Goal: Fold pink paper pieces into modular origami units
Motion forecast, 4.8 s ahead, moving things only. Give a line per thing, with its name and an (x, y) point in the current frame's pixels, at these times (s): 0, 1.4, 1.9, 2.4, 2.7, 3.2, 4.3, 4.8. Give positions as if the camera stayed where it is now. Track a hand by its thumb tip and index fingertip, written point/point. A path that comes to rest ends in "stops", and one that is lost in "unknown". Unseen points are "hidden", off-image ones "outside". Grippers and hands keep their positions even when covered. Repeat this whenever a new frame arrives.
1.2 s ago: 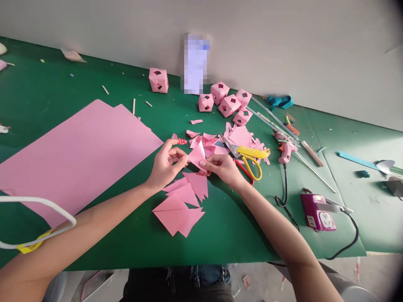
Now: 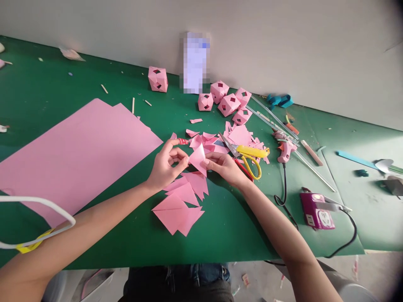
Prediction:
small pink origami paper: (198, 159) (203, 164) (205, 165) (201, 167) (200, 168) (199, 168) (197, 168) (195, 179)
left hand: (190, 159)/(184, 146) (194, 167)/(195, 154) (195, 170)/(197, 154) (200, 167)/(197, 153) (197, 165)/(195, 152) (199, 163)/(197, 156) (203, 170)/(192, 175) (196, 181)/(182, 192)
right hand: (202, 162)/(201, 162) (206, 154)/(205, 158) (208, 153)/(208, 155) (202, 157)/(202, 158) (197, 156)/(197, 157) (198, 156)/(199, 157) (199, 152)/(202, 163) (202, 174)/(199, 179)

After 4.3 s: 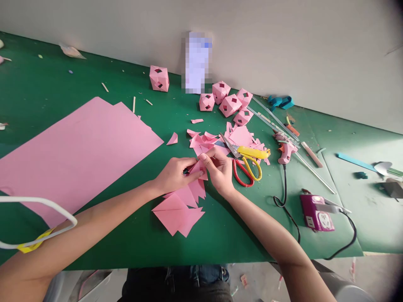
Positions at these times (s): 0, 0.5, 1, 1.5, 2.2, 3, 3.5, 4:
small pink origami paper: (198, 169) (196, 179) (201, 177) (197, 179) (194, 177) (198, 174) (195, 169) (197, 164)
left hand: (204, 170)/(192, 175) (197, 182)/(183, 192) (201, 186)/(197, 176) (202, 192)/(190, 158) (197, 176)/(187, 153) (190, 172)/(191, 159) (189, 164)/(187, 157) (183, 164)/(183, 150)
right hand: (200, 152)/(203, 163) (203, 175)/(200, 179) (204, 168)/(202, 166) (202, 178)/(193, 162) (196, 182)/(194, 160) (199, 171)/(200, 164) (206, 173)/(201, 161) (208, 172)/(202, 159)

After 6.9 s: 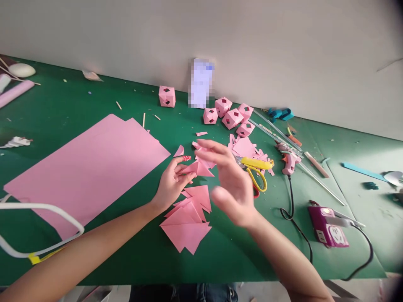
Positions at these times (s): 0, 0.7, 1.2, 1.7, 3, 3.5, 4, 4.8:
left hand: (197, 172)/(190, 159) (195, 169)/(187, 159) (189, 168)/(182, 154) (192, 169)/(184, 151) (194, 169)/(190, 156) (196, 171)/(192, 160) (187, 164)/(189, 158) (194, 167)/(188, 161)
right hand: (200, 192)/(198, 161) (202, 171)/(206, 161) (199, 174)/(201, 166) (203, 169)/(202, 170) (203, 169)/(208, 173) (207, 167)/(205, 166) (207, 167)/(209, 165) (200, 173)/(198, 163)

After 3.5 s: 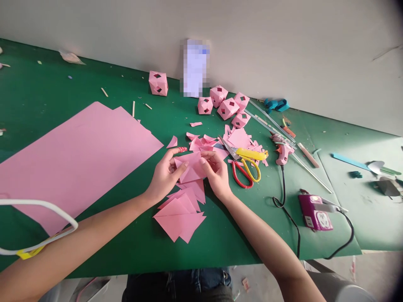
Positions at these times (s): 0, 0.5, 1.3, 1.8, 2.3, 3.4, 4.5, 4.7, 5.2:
small pink origami paper: (191, 166) (192, 162) (192, 160) (183, 160) (189, 168) (196, 167) (195, 169) (193, 167) (190, 175)
left hand: (190, 162)/(186, 151) (181, 155)/(183, 149) (188, 158)/(182, 152) (187, 157)/(174, 142) (196, 170)/(177, 143) (195, 168)/(184, 147) (186, 161)/(187, 169) (184, 160)/(185, 168) (190, 158)/(184, 169)
right hand: (202, 158)/(200, 158) (202, 157)/(204, 156) (195, 165)/(193, 154) (187, 176)/(182, 161) (190, 167)/(190, 160) (193, 157)/(192, 161) (193, 158)/(193, 167) (193, 159)/(196, 169) (187, 168)/(194, 175)

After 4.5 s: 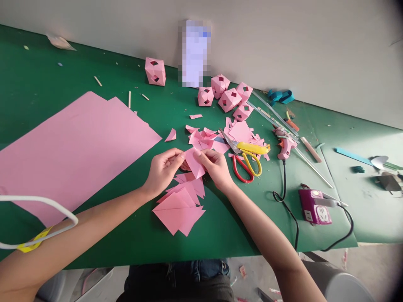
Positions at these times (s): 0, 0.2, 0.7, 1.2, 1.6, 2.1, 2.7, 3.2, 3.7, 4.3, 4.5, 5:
small pink origami paper: (195, 163) (193, 161) (190, 169) (187, 167) (187, 163) (196, 162) (193, 168) (195, 168) (199, 168) (197, 169) (195, 168) (207, 160)
left hand: (185, 154)/(186, 163) (183, 154)/(185, 162) (189, 152)/(183, 163) (191, 154)/(181, 165) (186, 150)/(178, 161) (193, 160)/(190, 165) (191, 162)/(183, 170) (193, 162)/(182, 173) (188, 166)/(178, 175) (194, 165)/(192, 164) (193, 167)/(188, 169) (184, 162)/(178, 168)
right hand: (193, 152)/(193, 160) (193, 153)/(196, 163) (186, 161)/(193, 169) (186, 163)/(194, 171) (188, 159)/(192, 166) (192, 158)/(195, 160) (193, 159)/(202, 163) (199, 158)/(203, 162) (200, 157)/(207, 162) (199, 158)/(204, 162) (195, 158)/(202, 164) (211, 149)/(217, 155)

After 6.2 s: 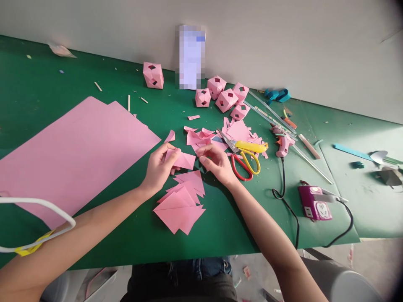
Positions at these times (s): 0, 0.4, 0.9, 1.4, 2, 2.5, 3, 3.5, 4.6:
small pink origami paper: (184, 160) (189, 162) (189, 157) (185, 154) (189, 157) (194, 160) (194, 162) (194, 161) (189, 155)
left hand: (179, 149)/(176, 157) (186, 152)/(184, 161) (190, 158)/(187, 153) (188, 150)/(178, 145) (190, 154)/(187, 153) (199, 168)/(188, 142) (198, 167)/(188, 141) (198, 167)/(189, 142) (194, 161)/(182, 143)
right hand: (199, 159)/(198, 156) (187, 170)/(187, 155) (202, 152)/(201, 163) (199, 161)/(190, 158) (190, 167)/(196, 161) (191, 163)/(197, 150) (190, 163)/(195, 162) (191, 162)/(196, 162) (191, 158)/(200, 165)

